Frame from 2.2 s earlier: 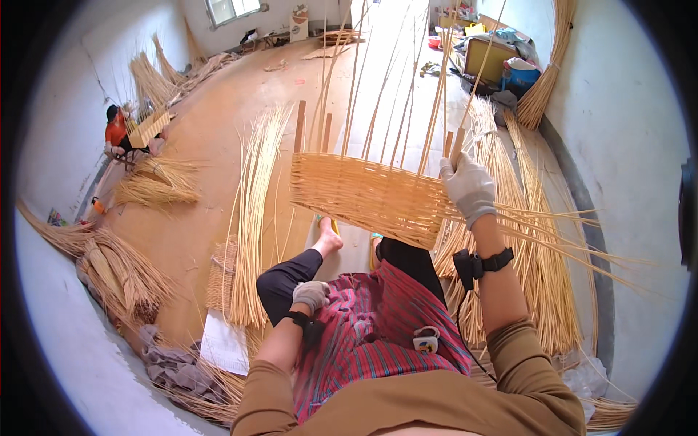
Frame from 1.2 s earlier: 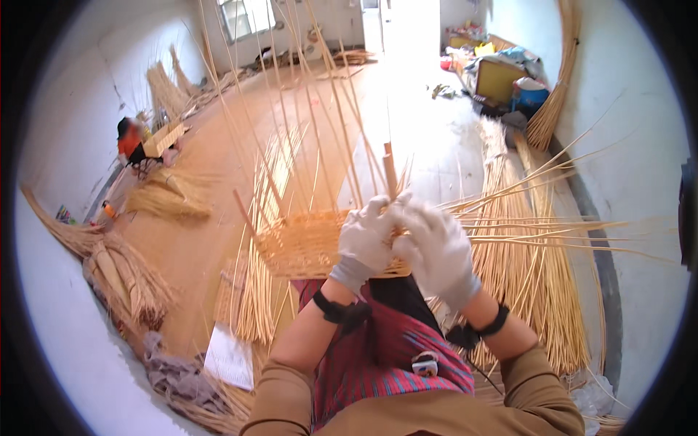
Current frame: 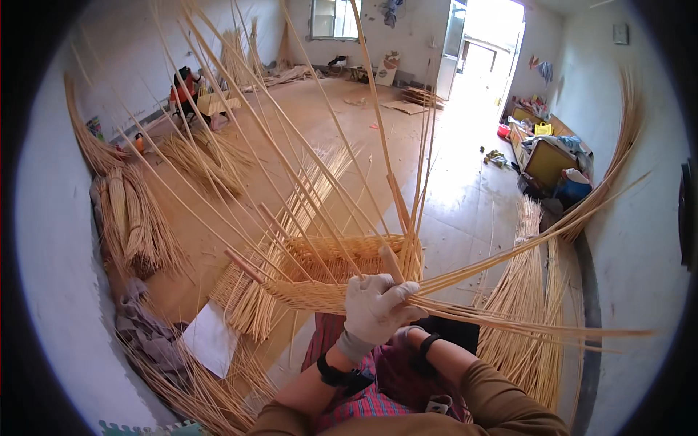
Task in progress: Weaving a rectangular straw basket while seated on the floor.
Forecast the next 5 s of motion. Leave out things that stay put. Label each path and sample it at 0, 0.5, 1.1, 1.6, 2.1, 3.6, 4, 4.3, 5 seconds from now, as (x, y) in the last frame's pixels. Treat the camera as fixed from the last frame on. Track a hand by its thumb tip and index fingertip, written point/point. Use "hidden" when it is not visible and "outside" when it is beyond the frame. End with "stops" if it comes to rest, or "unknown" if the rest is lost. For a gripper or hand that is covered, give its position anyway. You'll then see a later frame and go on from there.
rectangular woven straw basket: (340, 272) (354, 273) (390, 274) (385, 277) (431, 263) (436, 275) (400, 306) (407, 306) (406, 303)
left hand: (420, 313)/(414, 286) (427, 328)/(427, 297) (462, 342)/(477, 311) (475, 311)/(484, 271) (434, 228)/(437, 214) (402, 224)/(411, 223) (358, 256)/(365, 247) (385, 336)/(391, 312) (404, 331)/(407, 300)
right hand: (395, 329)/(398, 323) (478, 288)/(484, 276) (471, 262)/(461, 259) (475, 264)/(463, 261) (472, 260)/(467, 256) (488, 259)/(457, 264) (451, 293)/(427, 292) (405, 338)/(424, 289) (413, 344)/(423, 316)

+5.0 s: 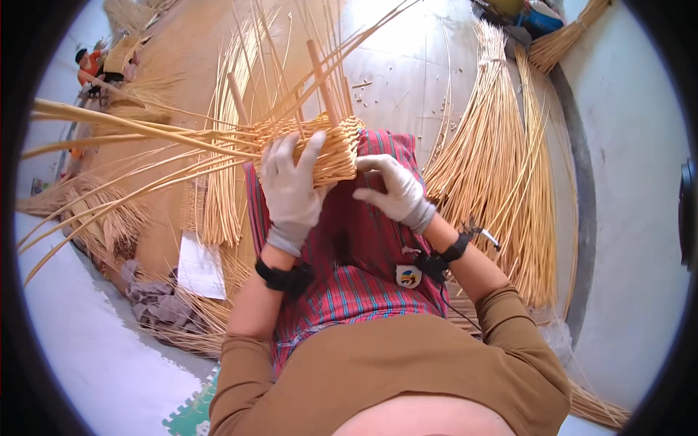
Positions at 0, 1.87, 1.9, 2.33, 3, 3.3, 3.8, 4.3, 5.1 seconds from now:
rectangular woven straw basket: (316, 150) (333, 148) (332, 148) (337, 154) (337, 154) (337, 154) (337, 154) (337, 156) (344, 156)
thin measuring tape strip: hidden hidden hidden hidden (325, 104) (339, 100) hidden hidden hidden
left hand: (339, 184)/(324, 146) (309, 216)/(295, 203) (311, 215)/(299, 207) (335, 242)/(338, 239) (281, 120)/(291, 107) (277, 118)/(286, 107) (296, 194)/(294, 186) (319, 187)/(305, 177) (333, 226)/(323, 198)
right hand: (356, 197)/(357, 159) (366, 193)/(368, 190) (362, 189)/(365, 189) (354, 246)/(346, 224) (365, 93)/(377, 95) (390, 96)/(401, 98) (384, 253)/(392, 233) (315, 284)/(303, 269) (313, 265)/(297, 245)

